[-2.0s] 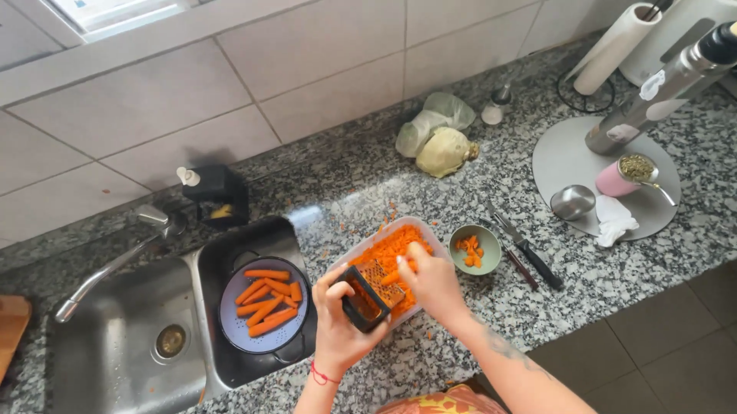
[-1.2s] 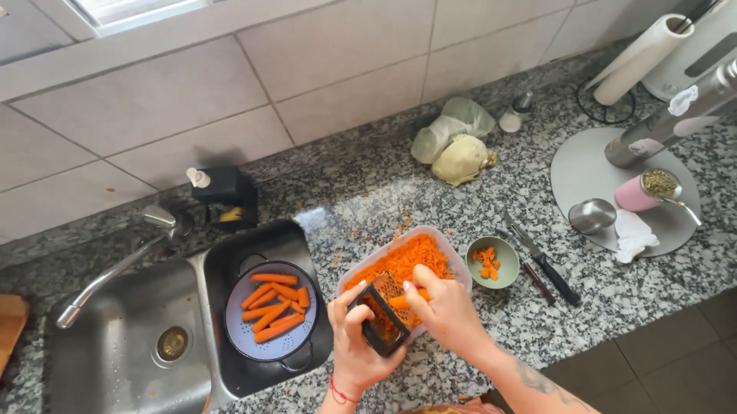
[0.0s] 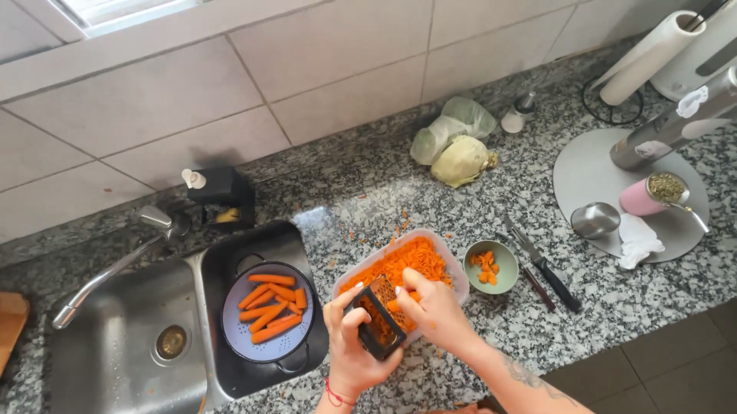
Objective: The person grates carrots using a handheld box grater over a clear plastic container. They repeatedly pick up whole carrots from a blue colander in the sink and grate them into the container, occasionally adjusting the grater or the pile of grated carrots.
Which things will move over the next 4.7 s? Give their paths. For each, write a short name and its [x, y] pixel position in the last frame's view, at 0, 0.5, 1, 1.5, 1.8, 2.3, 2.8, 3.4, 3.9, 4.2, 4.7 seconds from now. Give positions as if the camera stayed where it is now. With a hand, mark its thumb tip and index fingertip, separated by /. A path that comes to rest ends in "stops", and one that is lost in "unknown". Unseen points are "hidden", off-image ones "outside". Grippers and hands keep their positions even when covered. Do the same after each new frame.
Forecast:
short peeled carrot: [401, 304] [404, 295] [406, 295] [400, 297] [399, 291] [391, 288] [391, 301] [408, 273] [389, 315] [386, 319] [395, 303]
left hand: [398, 337]/[368, 317] [403, 334]/[374, 315] [401, 336]/[372, 316] [401, 336]/[369, 318] [403, 336]/[372, 317] [402, 335]/[371, 316] [404, 335]/[373, 314] [402, 341]/[367, 322] [395, 348]/[351, 332] stops
right hand: [397, 282]/[411, 296] [399, 283]/[413, 293] [400, 286]/[414, 296] [393, 282]/[406, 294] [392, 275]/[401, 286] [391, 278]/[389, 278] [393, 280]/[391, 284] [404, 273]/[407, 274] [393, 300]/[399, 307] [390, 302]/[397, 310] [398, 293]/[408, 304]

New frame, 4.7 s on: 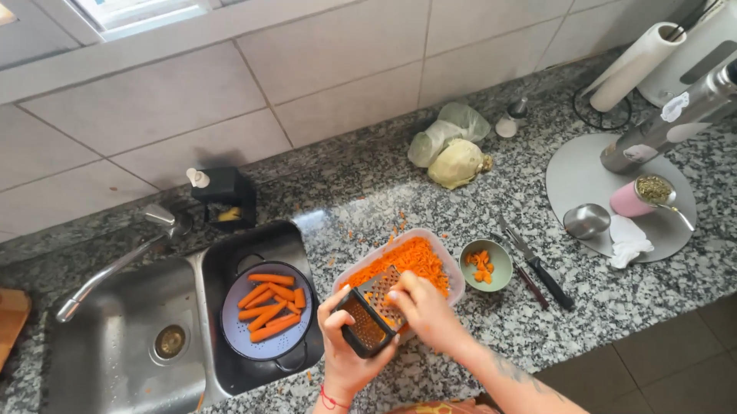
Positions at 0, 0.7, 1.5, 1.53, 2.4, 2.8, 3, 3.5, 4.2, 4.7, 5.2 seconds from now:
short peeled carrot: [391, 299] [403, 285] hidden hidden [407, 289] hidden hidden hidden hidden hidden [408, 314]
right hand: [395, 289]/[405, 300] [395, 288]/[408, 300] [393, 290]/[407, 303] [397, 286]/[411, 299] [409, 291]/[403, 295] [399, 284]/[416, 297] [407, 282]/[421, 303] [394, 282]/[410, 304] [388, 286]/[403, 303] [395, 288]/[407, 300] [407, 308]/[408, 306]

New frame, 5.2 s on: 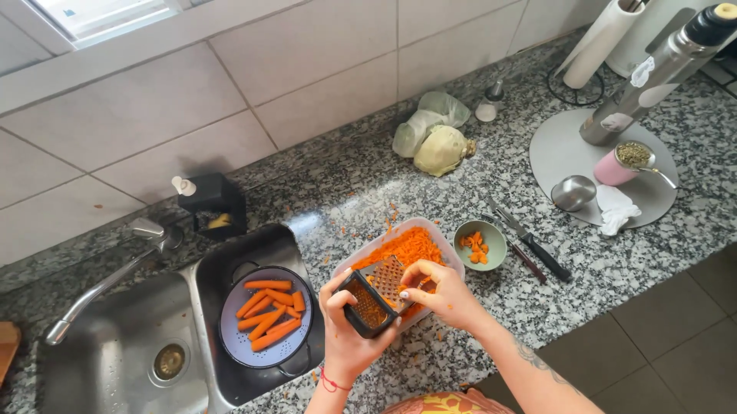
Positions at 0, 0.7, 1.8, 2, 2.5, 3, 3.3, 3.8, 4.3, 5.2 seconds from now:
box grater with black handle: [374, 297] [376, 292] [373, 292] [357, 296] [358, 290] [359, 284] [370, 299] [377, 287] [382, 287] [377, 280]
short peeled carrot: [404, 294] [399, 289] [464, 242] hidden hidden hidden hidden hidden hidden hidden
long peeled carrot: [267, 322] [267, 322] [267, 322] [267, 322] [269, 315] [267, 265] [376, 291] [417, 280] [416, 268] [395, 266]
left hand: [396, 318]/[356, 299] [395, 317]/[356, 296] [390, 326]/[358, 275] [338, 314]/[333, 268] [270, 327]/[269, 316] [264, 274]/[262, 265] [363, 298]/[362, 283] [377, 301]/[366, 286] [378, 297]/[370, 287] [372, 298]/[362, 296]
right hand: [403, 289]/[404, 287] [396, 285]/[400, 290] [468, 243]/[470, 237] [412, 282]/[409, 247] [375, 318]/[368, 298] [368, 319]/[363, 296] [389, 303]/[387, 269] [421, 264]/[434, 276] [408, 258]/[423, 271] [393, 256]/[407, 267]

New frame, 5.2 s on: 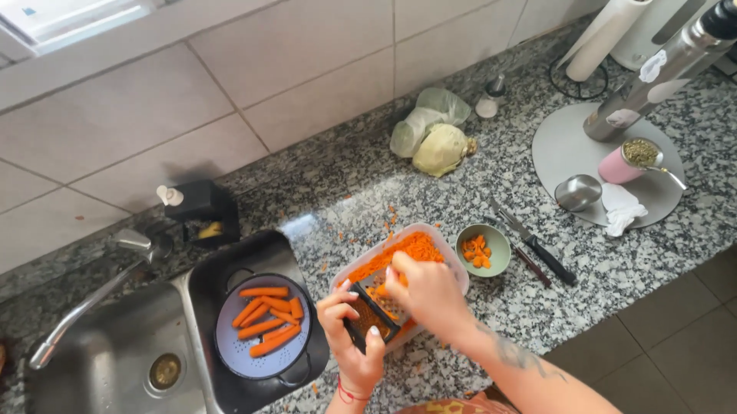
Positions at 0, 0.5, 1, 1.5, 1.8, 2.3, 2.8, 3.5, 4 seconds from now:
long peeled carrot: [394, 285] [393, 284] [414, 290] [403, 307] [402, 306] [409, 274] [398, 286] [406, 282] [385, 293]
right hand: [391, 275]/[407, 287] [394, 269]/[405, 279] [406, 286]/[415, 294] [398, 291]/[411, 299] [399, 287]/[412, 297] [400, 273]/[407, 271] [394, 280]/[394, 278] [394, 268]/[395, 269] [378, 276]/[382, 277]

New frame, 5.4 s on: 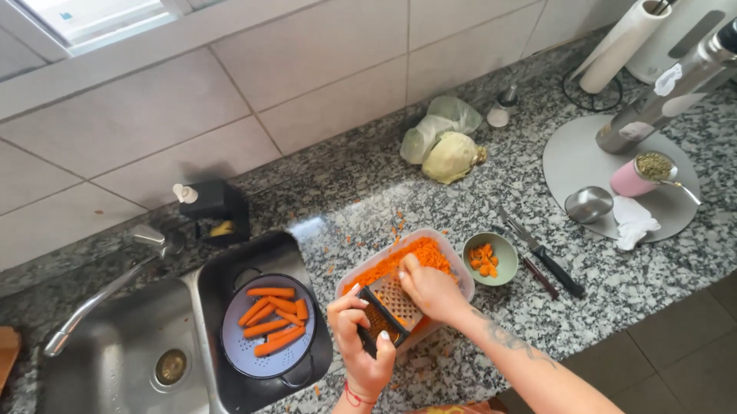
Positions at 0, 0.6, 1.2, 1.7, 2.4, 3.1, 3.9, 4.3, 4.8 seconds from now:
long peeled carrot: hidden hidden [417, 291] [412, 296] [418, 287] [400, 306] [402, 304] [404, 303] [418, 295]
right hand: [397, 278]/[404, 285] [399, 288]/[402, 288] [409, 291]/[411, 292] [406, 291]/[408, 297] [411, 285]/[419, 295] [397, 295]/[404, 303] [402, 289]/[411, 301] [399, 294]/[408, 309] [415, 289]/[414, 293]

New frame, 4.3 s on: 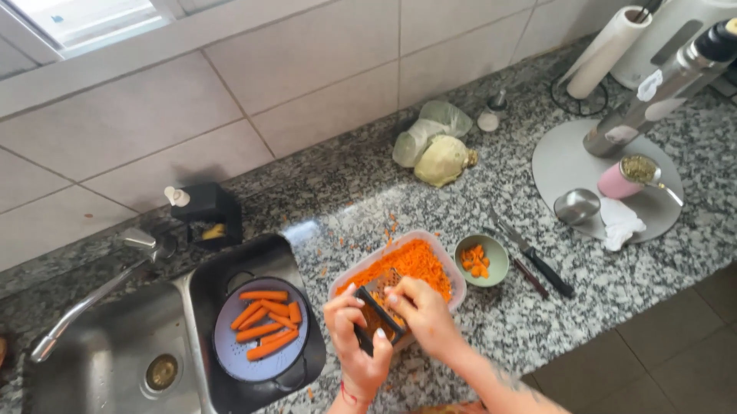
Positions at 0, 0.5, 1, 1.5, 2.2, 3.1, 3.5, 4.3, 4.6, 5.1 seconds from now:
long peeled carrot: [395, 299] [410, 291] hidden hidden hidden [406, 286] hidden hidden hidden hidden
right hand: [390, 290]/[400, 305] [406, 285]/[406, 289] [406, 281]/[421, 296] [404, 282]/[419, 296] [408, 250]/[414, 247] [403, 285]/[402, 287] [397, 281]/[415, 295] [388, 284]/[408, 303] [393, 281]/[411, 302] [389, 285]/[409, 306]

